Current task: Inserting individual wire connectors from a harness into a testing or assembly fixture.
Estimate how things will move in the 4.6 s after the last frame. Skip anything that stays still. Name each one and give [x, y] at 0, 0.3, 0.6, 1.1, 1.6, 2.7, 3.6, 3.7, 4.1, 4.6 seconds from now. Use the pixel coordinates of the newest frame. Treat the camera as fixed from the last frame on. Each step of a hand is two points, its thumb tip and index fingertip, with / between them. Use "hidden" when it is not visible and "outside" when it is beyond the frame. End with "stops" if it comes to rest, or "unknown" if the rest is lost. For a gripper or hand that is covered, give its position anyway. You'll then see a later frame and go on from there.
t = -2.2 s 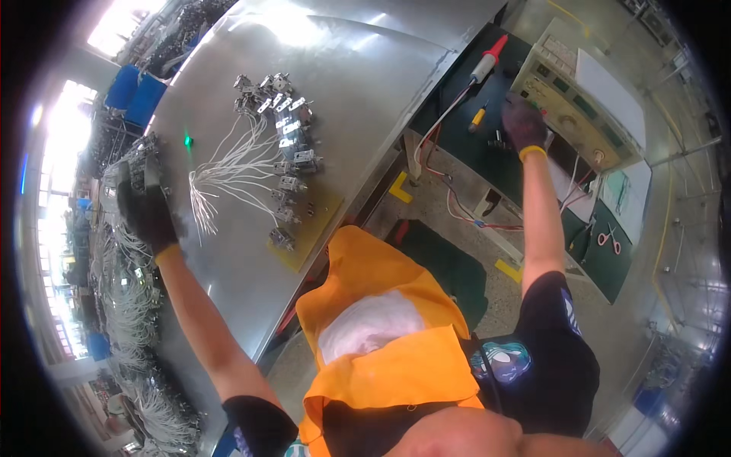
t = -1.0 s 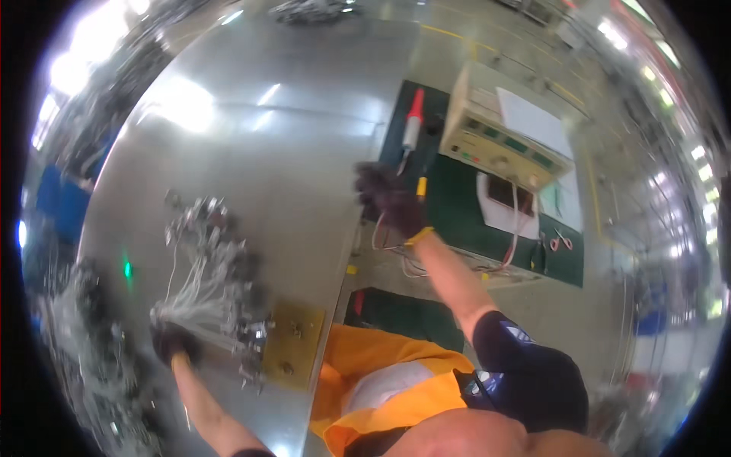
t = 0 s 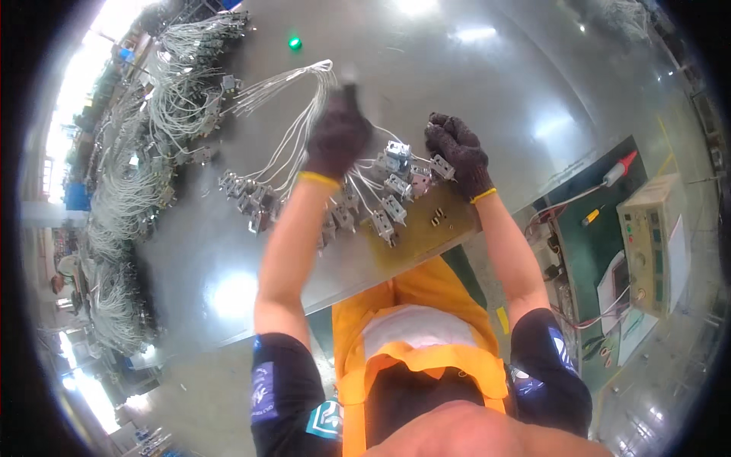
bundle of white wires with metal connectors: [320, 160] [320, 156] [302, 156] [309, 177] [311, 182] [298, 189] [296, 187] [293, 188] [290, 176] [291, 173]
small metal socket tool: hidden hidden hidden hidden hidden hidden [421, 275] [432, 277] [441, 263] [440, 263]
left hand: [357, 117]/[352, 80] [414, 143]/[394, 133] [380, 121]/[374, 119] [385, 251]/[372, 223] [402, 285]/[396, 257] [353, 289]/[355, 267] [371, 288]/[362, 266] [373, 290]/[357, 265] [390, 253]/[374, 222] [397, 246]/[381, 215]
right hand: [431, 129]/[430, 121] [449, 136]/[446, 126] [409, 160]/[405, 149] [396, 289]/[388, 276] [377, 129]/[380, 130] [389, 269]/[377, 268] [427, 264]/[420, 271] [439, 264]/[432, 271] [446, 271]/[439, 256] [443, 273]/[437, 256]

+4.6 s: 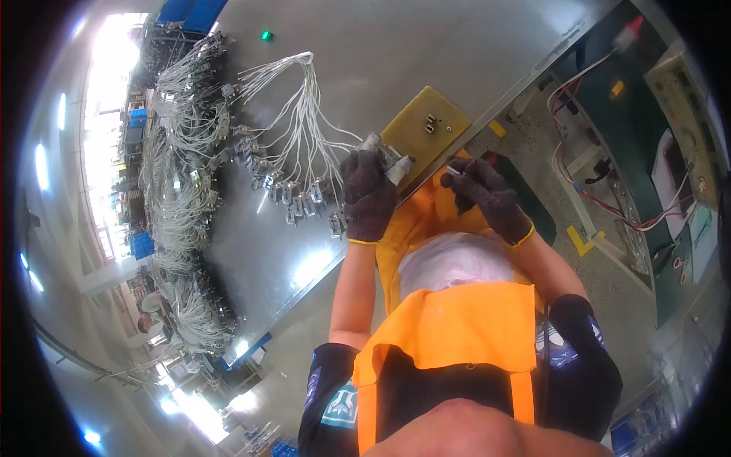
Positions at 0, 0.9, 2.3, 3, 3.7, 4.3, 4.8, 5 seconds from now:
bundle of white wires with metal connectors: [303, 137] [296, 148] [318, 129] [314, 135] [317, 135] [307, 135] [316, 125] [317, 123]
small metal socket tool: [453, 171] hidden [440, 157] [424, 170] hidden hidden hidden hidden
left hand: [403, 166]/[374, 140] [405, 149]/[383, 134] [401, 165]/[377, 138] [406, 153]/[387, 137] [407, 147]/[390, 134] [413, 166]/[384, 139] [409, 168]/[378, 132] [406, 163]/[379, 138]
right hand: [457, 181]/[449, 166] [416, 180]/[405, 174] [447, 167]/[439, 154] [431, 179]/[424, 170] [419, 175]/[413, 162] [429, 174]/[425, 177] [455, 152]/[448, 159] [428, 165]/[424, 169]

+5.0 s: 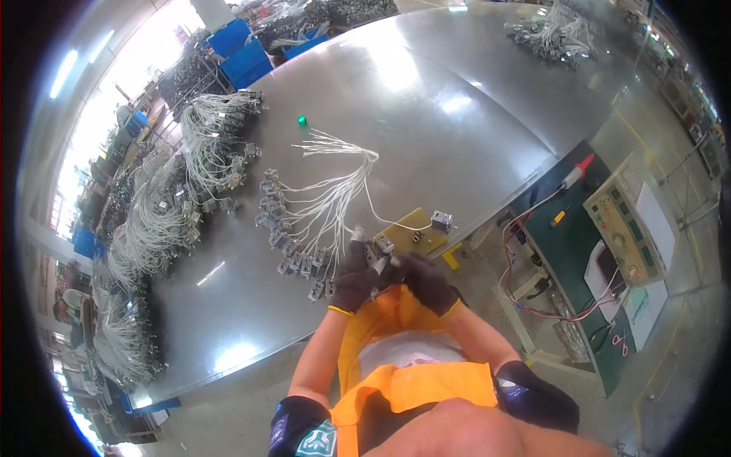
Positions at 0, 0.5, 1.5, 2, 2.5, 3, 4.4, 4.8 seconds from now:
bundle of white wires with metal connectors: [326, 211] [332, 213] [330, 217] [332, 219] [332, 216] [329, 216] [309, 217] [312, 219]
small metal socket tool: hidden hidden hidden [396, 281] hidden hidden [373, 252] [375, 272]
left hand: [386, 263]/[370, 239] [391, 255]/[378, 235] [394, 247]/[389, 233] [361, 317]/[350, 271] [352, 299]/[351, 273] [351, 300]/[353, 277] [372, 269]/[360, 237] [368, 288]/[359, 256]
right hand: [403, 268]/[399, 272] [418, 264]/[413, 256] [400, 282]/[389, 282] [403, 282]/[395, 277] [369, 303]/[370, 282] [376, 299]/[366, 292] [383, 252]/[378, 246] [385, 270]/[378, 267]

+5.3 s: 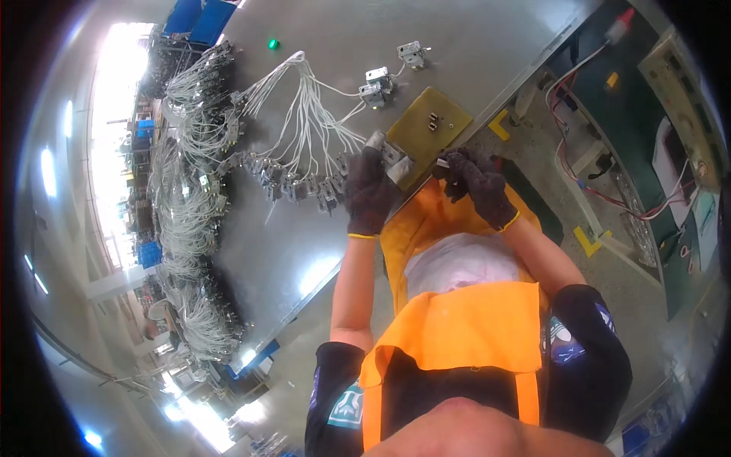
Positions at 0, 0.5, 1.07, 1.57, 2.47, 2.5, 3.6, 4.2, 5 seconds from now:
bundle of white wires with metal connectors: [311, 128] [313, 128] [312, 129] [320, 124] [322, 123] [320, 122] [319, 121] [326, 119] [322, 125]
small metal socket tool: [443, 163] [434, 165] [423, 167] [445, 151] hidden hidden [449, 149] hidden hidden
left hand: [398, 164]/[378, 136] [405, 164]/[383, 139] [394, 172]/[376, 147] [402, 165]/[382, 140] [412, 152]/[391, 136] [412, 151]/[392, 136] [421, 152]/[398, 133] [413, 147]/[404, 131] [418, 137]/[402, 128]
right hand: [456, 158]/[442, 159] [416, 185]/[411, 174] [436, 163]/[427, 172] [452, 155]/[442, 144] [419, 175]/[412, 173] [420, 175]/[412, 172] [462, 149]/[449, 145] [434, 172]/[428, 163] [433, 168]/[432, 174]

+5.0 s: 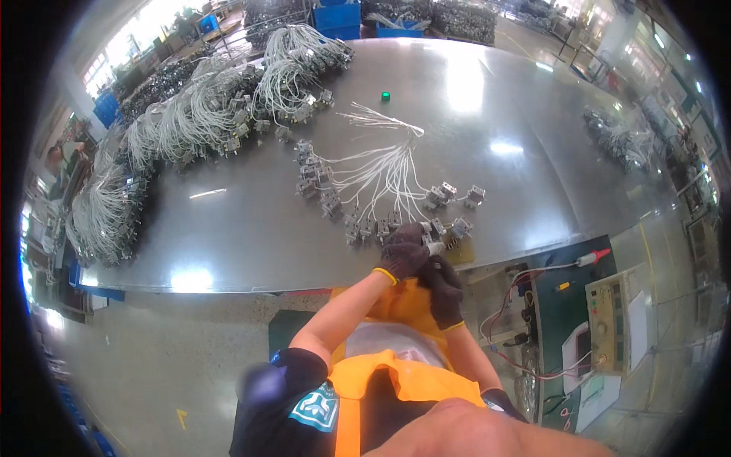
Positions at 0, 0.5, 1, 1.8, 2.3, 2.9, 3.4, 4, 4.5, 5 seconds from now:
bundle of white wires with metal connectors: [386, 183] [385, 181] [384, 180] [388, 178] [388, 180] [389, 170] [394, 172] [406, 189] stops
small metal socket tool: hidden hidden hidden hidden hidden hidden hidden [458, 246] [445, 255] [431, 263]
left hand: [437, 245]/[429, 231] [427, 253]/[415, 228] [437, 253]/[433, 229] [437, 248]/[427, 229] [414, 246]/[417, 221] [408, 228]/[401, 204] [403, 226]/[400, 210] [413, 256]/[407, 228] [428, 252]/[412, 228] [431, 251]/[417, 232]
right hand: [429, 271]/[425, 274] [431, 267]/[427, 270] [439, 273]/[430, 267] [429, 273]/[424, 264] [413, 274]/[405, 265] [413, 217]/[413, 210] [460, 211]/[454, 207] [467, 251]/[459, 246] [421, 268]/[420, 264] [421, 273]/[417, 269]

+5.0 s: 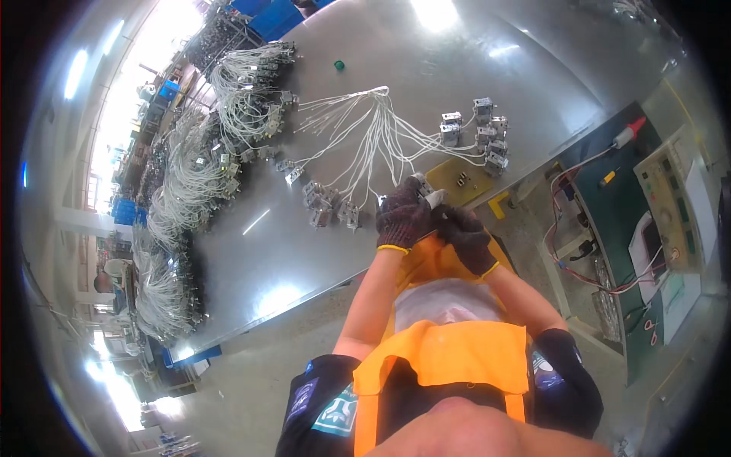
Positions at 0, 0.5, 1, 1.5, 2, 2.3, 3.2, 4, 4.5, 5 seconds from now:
small metal socket tool: [446, 208] [437, 222] [457, 183] hidden hidden hidden hidden hidden hidden hidden
left hand: [440, 196]/[420, 182] [423, 215]/[405, 182] [422, 204]/[406, 177] [436, 213]/[423, 183] [438, 203]/[428, 181] [434, 209]/[428, 182] [430, 201]/[421, 178] [424, 202]/[415, 174] [432, 195]/[415, 175] [415, 214]/[407, 194]
right hand: [441, 221]/[436, 219] [446, 218]/[431, 219] [465, 184]/[456, 183] [445, 226]/[443, 215] [445, 219]/[442, 205] [436, 225]/[433, 212] [437, 223]/[435, 207] [428, 225]/[427, 209] [433, 216]/[429, 206] [449, 216]/[434, 216]

